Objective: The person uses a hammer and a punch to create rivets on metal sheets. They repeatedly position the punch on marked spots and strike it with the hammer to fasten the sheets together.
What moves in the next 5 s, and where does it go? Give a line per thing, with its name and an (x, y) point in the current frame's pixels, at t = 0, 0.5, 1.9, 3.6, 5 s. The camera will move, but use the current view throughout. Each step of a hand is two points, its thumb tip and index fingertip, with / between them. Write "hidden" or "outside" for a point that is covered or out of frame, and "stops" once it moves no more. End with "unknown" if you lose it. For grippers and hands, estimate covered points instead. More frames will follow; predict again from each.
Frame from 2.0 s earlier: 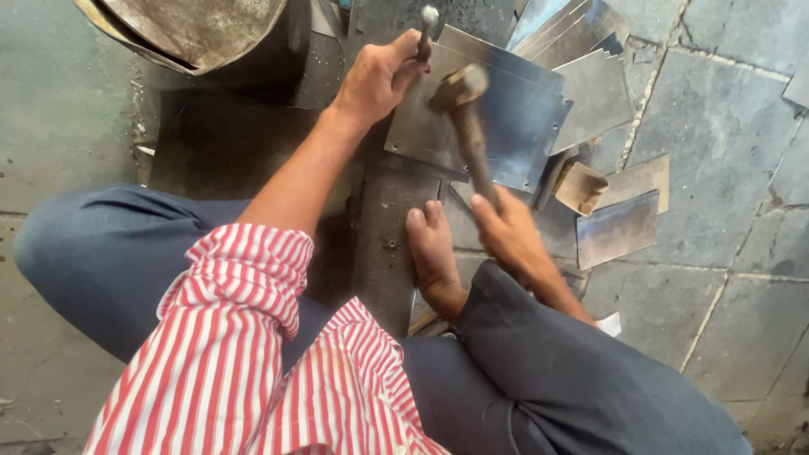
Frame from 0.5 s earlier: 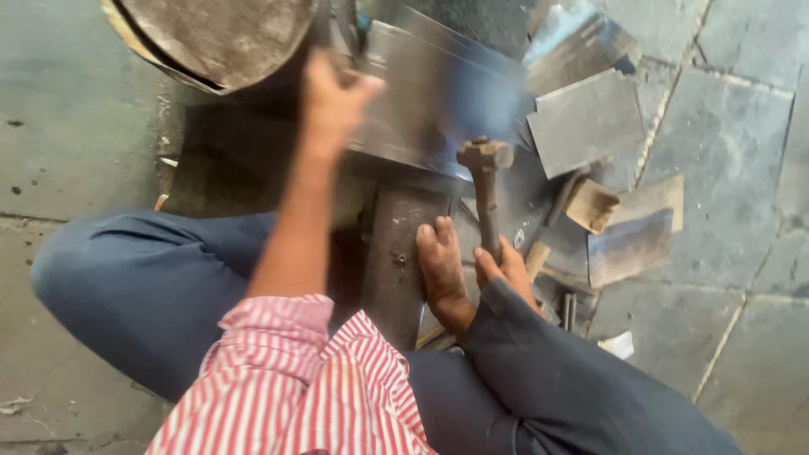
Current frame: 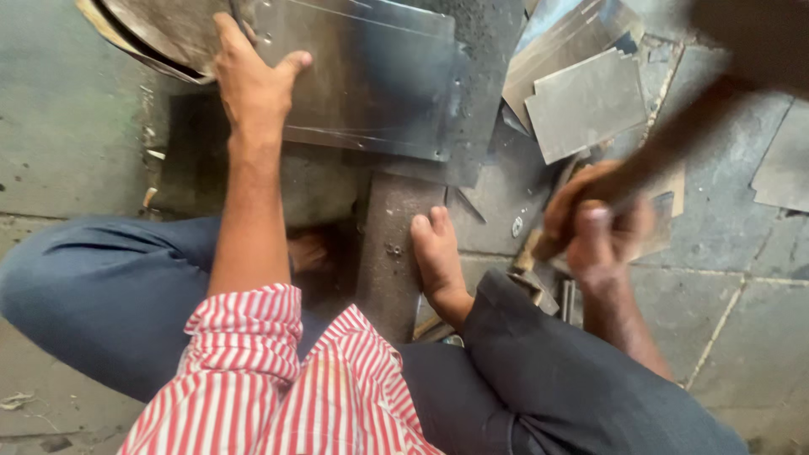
wooden-handled hammer: (676, 133) (516, 141) (638, 151) (576, 207) (576, 207)
steel punch: (244, 19) (225, 16) (451, 63) hidden (325, 44)
dark blue-tinted metal sheet with punched holes: (354, 76) (343, 71) (319, 77) (207, 9) (223, 20)
light grey metal sheet with notched corners: (587, 104) (587, 104) (587, 104) (581, 106) (429, 100)
left hand: (306, 54)/(241, 25) (295, 50)/(222, 17) (446, 67)/(445, 57) outside (352, 71)/(354, 52)
right hand: (589, 206)/(585, 187) (501, 190)/(506, 191) (613, 245)/(608, 221) (538, 158)/(539, 159) (499, 149)/(497, 143)

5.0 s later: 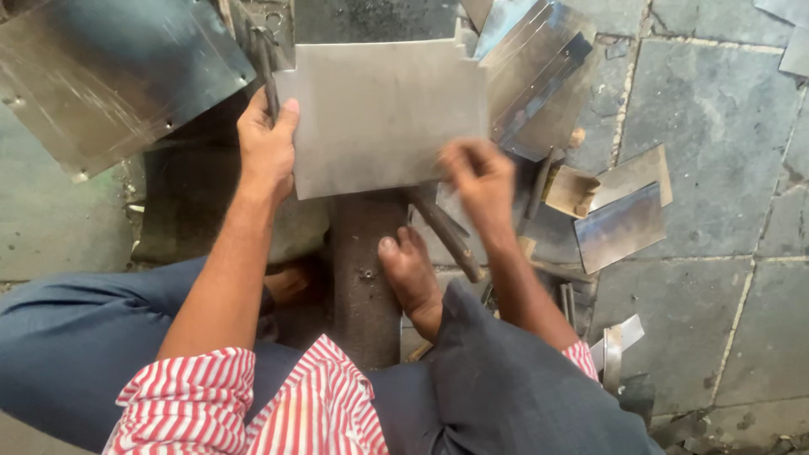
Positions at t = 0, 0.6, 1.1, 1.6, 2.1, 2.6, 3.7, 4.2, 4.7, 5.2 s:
wooden-handled hammer: (423, 205) (423, 205) (423, 205) (423, 205) (450, 216) (458, 203) (385, 130) (365, 159) (283, 193) (369, 174)
steel punch: (268, 78) (297, 75) (306, 58) (293, 60) (142, 45) (193, 45) (372, 45) (376, 53) (370, 46) (370, 42)
light grey metal sheet with notched corners: (386, 118) (396, 119) (401, 126) (392, 122) (278, 82) (306, 97) (298, 105) stops
left hand: (297, 100)/(298, 82) (316, 104)/(295, 64) (317, 92)/(314, 65) (305, 87)/(307, 85) (165, 49)/(167, 41) (196, 55)/(189, 48) (353, 29)/(351, 29) (369, 31)/(374, 32) (354, 25)/(365, 31) (339, 21)/(346, 29)
right hand: (448, 154)/(447, 149) (481, 111)/(496, 79) (488, 111)/(497, 89) (488, 115)/(499, 95) (455, 261)/(469, 256) (458, 249)/(467, 252) (448, 172)/(461, 169) (470, 175)/(476, 183) (508, 175)/(515, 158) (448, 205)/(454, 204)

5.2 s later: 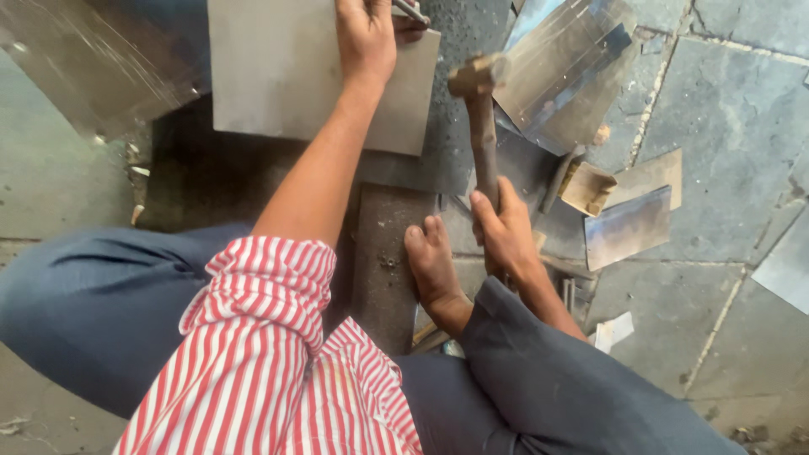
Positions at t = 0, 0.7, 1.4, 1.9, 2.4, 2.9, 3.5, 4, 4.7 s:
wooden-handled hammer: (484, 152) (483, 159) (480, 185) (476, 203) (454, 208) (458, 211) (431, 213) (453, 209) (449, 210)
steel punch: (408, 10) outside (350, 134) (376, 179) (369, 179) (360, 168) (344, 163) (366, 177) (366, 177)
light grey metal sheet with notched corners: (319, 70) (395, 153) stops
left hand: outside outside (359, 161)/(358, 145) (368, 189)/(367, 178) (363, 187)/(363, 189) (350, 177)/(343, 192) (337, 176)/(327, 169) (355, 182)/(348, 194) (355, 177)/(346, 191)
right hand: (474, 192)/(478, 192) (473, 196)/(474, 193) (473, 227)/(481, 227) (473, 253)/(481, 249) (454, 233)/(466, 221) (461, 239)/(472, 226) (441, 236)/(449, 219) (452, 236)/(462, 220) (447, 232)/(458, 218)

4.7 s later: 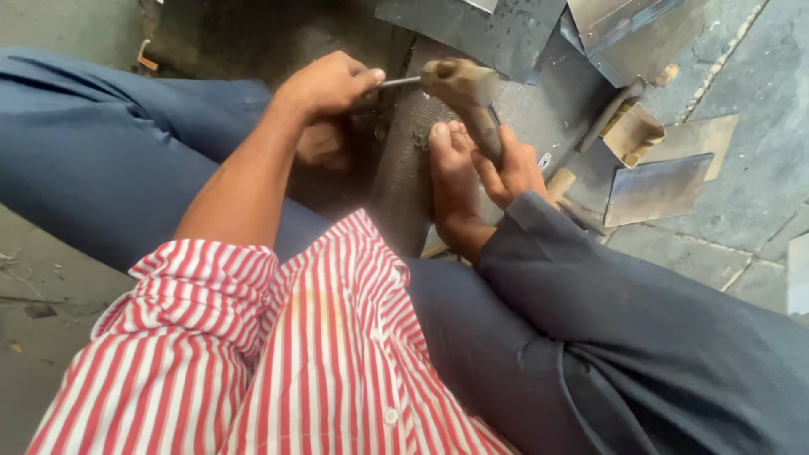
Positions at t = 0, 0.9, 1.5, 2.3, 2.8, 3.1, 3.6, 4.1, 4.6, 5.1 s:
wooden-handled hammer: (482, 129) (490, 108) (482, 107) (489, 116) (470, 121) (472, 121) (484, 114) (524, 137) (616, 5) (543, 55)
steel punch: (389, 83) (385, 92) (383, 84) (379, 82) (381, 88) (381, 84) (377, 83) (445, 80) outside outside
left hand: (378, 80)/(363, 99) (372, 70)/(351, 94) (377, 54)/(357, 71) (371, 50)/(348, 65) (375, 43)/(352, 59) (369, 42)/(349, 62) (372, 42)/(345, 61) (435, 92)/(442, 93) outside outside
right hand: (474, 156)/(489, 143) (483, 138)/(495, 130) (478, 133)/(494, 127) (478, 143)/(493, 139) (473, 146)/(488, 140) (468, 148)/(487, 142) (479, 144)/(489, 134) (507, 172)/(515, 170) (571, 64)/(581, 62) (523, 102)/(527, 105)

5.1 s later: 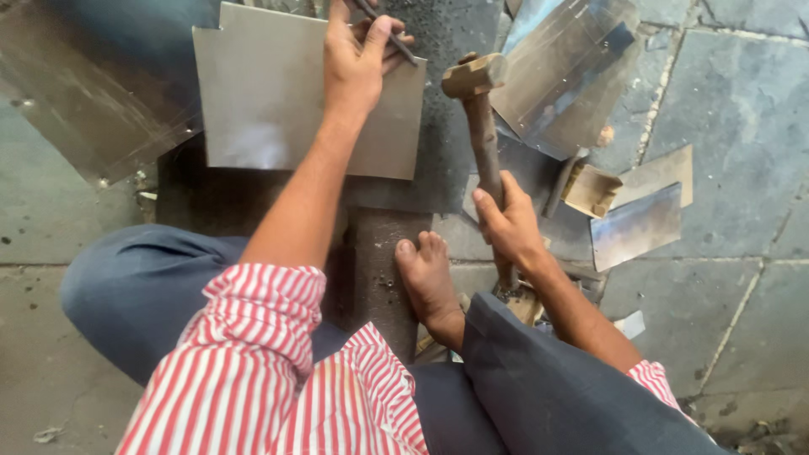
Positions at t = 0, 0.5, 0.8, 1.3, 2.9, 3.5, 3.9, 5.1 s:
wooden-handled hammer: (485, 152) (510, 144) (547, 128) (517, 145) (528, 178) (479, 202) (481, 201) (483, 220)
steel punch: (384, 29) (408, 27) (429, 44) (433, 70) (405, 74) (398, 47) (395, 33) (391, 53)
light grey metal sheet with notched corners: (310, 95) (310, 95) (310, 95) (310, 95) (310, 95) (311, 78) (313, 68) (313, 68)
left hand: (384, 18)/outside (416, 33)/(406, 8) (426, 61)/(424, 39) (423, 73)/(423, 62) (413, 80)/(406, 66) unknown
right hand: (476, 192)/(482, 192) (503, 192)/(507, 193) (527, 197)/(535, 181) (530, 215)/(543, 204) (531, 241)/(537, 232) (470, 243)/(475, 246) (472, 240)/(476, 239) (499, 257)/(519, 246)

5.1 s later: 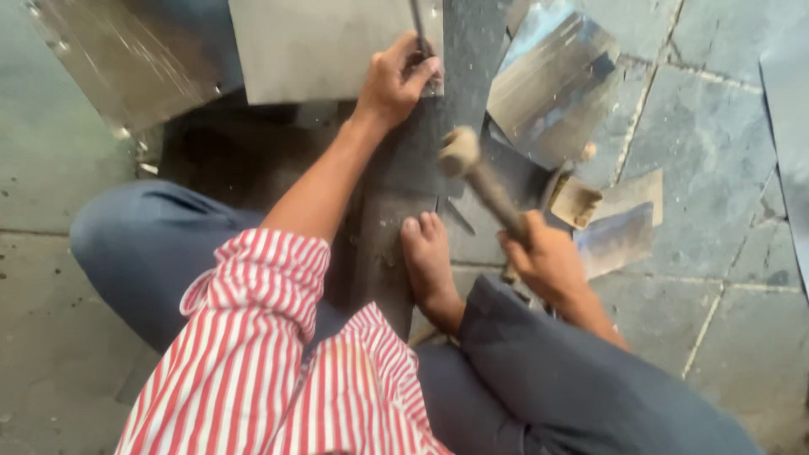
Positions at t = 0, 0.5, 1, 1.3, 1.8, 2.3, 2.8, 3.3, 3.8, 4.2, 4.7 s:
wooden-handled hammer: (493, 196) (460, 183) (460, 183) (467, 184) (736, 163) (550, 176) (493, 180) (487, 154) (480, 154) (662, 135) (548, 183)
steel punch: (420, 28) (431, 30) (442, 32) (449, 34) (469, 63) (447, 37) outside (355, 9) (405, 44) (445, 94) (439, 70)
light grey metal sheet with notched corners: (335, 40) (389, 32) (446, 24) (448, 27) (448, 27) (448, 27) (437, 23) (478, 34) stops
right hand: (504, 235)/(523, 227) (476, 122)/(479, 110) (502, 102)/(503, 100) (479, 200)/(498, 199) (584, 200)/(584, 188) (534, 230)/(537, 223) (480, 219)/(482, 224) (475, 183)/(485, 183) (468, 177)/(477, 177) (603, 201)/(596, 215) (533, 234)/(531, 225)

